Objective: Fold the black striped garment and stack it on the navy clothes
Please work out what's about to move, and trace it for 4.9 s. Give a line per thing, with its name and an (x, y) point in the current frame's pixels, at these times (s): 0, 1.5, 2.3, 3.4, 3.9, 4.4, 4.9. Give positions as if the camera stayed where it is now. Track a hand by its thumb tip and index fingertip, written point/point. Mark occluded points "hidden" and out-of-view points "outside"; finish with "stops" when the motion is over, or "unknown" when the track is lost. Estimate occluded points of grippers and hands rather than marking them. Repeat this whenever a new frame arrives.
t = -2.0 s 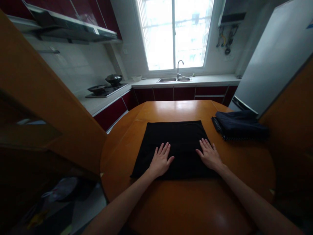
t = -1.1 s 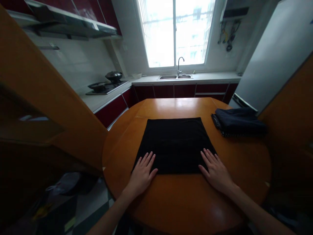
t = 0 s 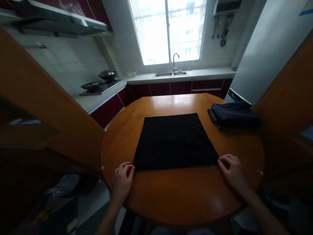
left hand: (133, 167)/(133, 168) (174, 145)/(176, 136) (176, 145)/(177, 137) (176, 148)/(177, 138) (173, 147)/(171, 137) (147, 120)/(146, 117) (149, 119)/(147, 118)
right hand: (218, 161)/(219, 163) (179, 144)/(182, 135) (178, 150)/(178, 139) (178, 149)/(177, 139) (180, 148)/(178, 139) (197, 114)/(197, 112) (195, 115)/(196, 114)

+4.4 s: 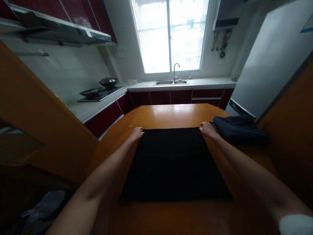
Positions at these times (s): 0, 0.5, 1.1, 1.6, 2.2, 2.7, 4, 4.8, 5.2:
black garment: (174, 161) (174, 162) (174, 163) (174, 179) stops
left hand: (145, 132)/(144, 130) (147, 131)/(145, 130) (132, 140)/(131, 140) (120, 186)/(123, 185) (116, 199)/(122, 196) (115, 201)/(124, 191) (177, 167)/(178, 155) (177, 167)/(177, 155) (180, 169)/(177, 155)
right hand: (200, 128)/(199, 126) (197, 129)/(198, 127) (212, 136)/(212, 135) (230, 181)/(223, 180) (237, 195)/(228, 193) (241, 198)/(228, 193) (198, 160)/(205, 151) (181, 162)/(184, 152) (182, 163)/(185, 152)

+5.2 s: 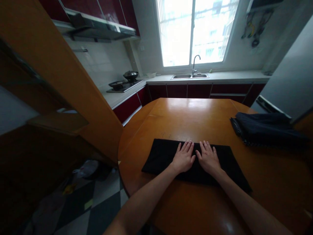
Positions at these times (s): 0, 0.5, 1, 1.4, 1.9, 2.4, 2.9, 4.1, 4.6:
left hand: (196, 156)/(194, 144) (165, 148)/(162, 140) (166, 143)/(161, 136) (195, 153)/(194, 143) (194, 154)/(194, 144) (194, 153)/(194, 143) (193, 152)/(194, 143) (198, 159)/(197, 147) (195, 158)/(197, 147)
right hand: (198, 152)/(201, 143) (198, 151)/(201, 143) (198, 150)/(201, 142) (198, 151)/(200, 142) (197, 150)/(200, 142) (212, 147)/(218, 142) (228, 145)/(226, 146) (216, 148)/(213, 139) (200, 158)/(200, 146)

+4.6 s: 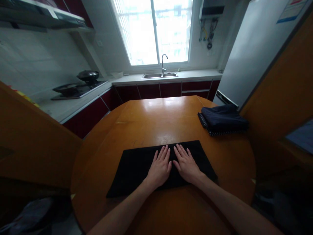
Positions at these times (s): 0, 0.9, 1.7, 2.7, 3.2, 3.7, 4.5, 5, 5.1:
black garment: (163, 166) (163, 166) (163, 166) (163, 167) (163, 166) (162, 168) (138, 191) (138, 180) (138, 181)
right hand: (175, 161)/(174, 148) (192, 145)/(195, 138) (196, 145)/(196, 140) (196, 141)/(197, 144) (197, 155)/(194, 149) (196, 151)/(192, 143) (163, 146)/(164, 141) (127, 165)/(128, 154) (132, 162)/(131, 152)

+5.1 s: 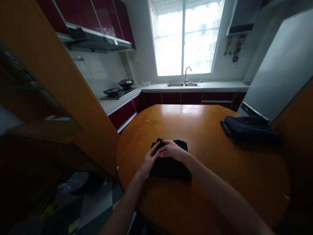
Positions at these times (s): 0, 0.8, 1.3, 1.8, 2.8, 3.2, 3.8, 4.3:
left hand: (160, 151)/(159, 142) (153, 155)/(154, 146) (152, 156)/(152, 145) (175, 155)/(176, 144) (176, 169)/(178, 157) (175, 174)/(177, 161) (157, 147)/(158, 142) (156, 147)/(157, 142)
right hand: (162, 150)/(160, 142) (177, 141)/(177, 144) (176, 142)/(177, 144) (179, 140)/(180, 141) (185, 170)/(178, 162) (175, 151)/(173, 144) (182, 148)/(179, 142) (184, 145)/(183, 141)

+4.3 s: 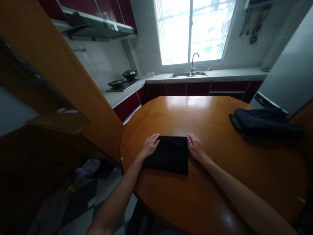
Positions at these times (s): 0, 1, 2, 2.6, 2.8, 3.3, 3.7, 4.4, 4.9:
black garment: (168, 154) (168, 154) (168, 154) (192, 150) (220, 140) (280, 104) (267, 116) (260, 117) (260, 117)
left hand: (159, 140)/(160, 135) (159, 141)/(160, 136) (157, 149)/(155, 142) (180, 151)/(174, 135) (205, 139)/(195, 124) (264, 103)/(247, 91) (258, 114)/(243, 105) (271, 128)/(271, 120) (266, 134)/(271, 123)
right hand: (188, 139)/(187, 134) (182, 134)/(181, 136) (181, 149)/(184, 151) (206, 147)/(204, 144) (236, 137)/(234, 134) (299, 98)/(299, 99) (279, 108)/(279, 111) (261, 105)/(261, 101) (263, 103)/(264, 101)

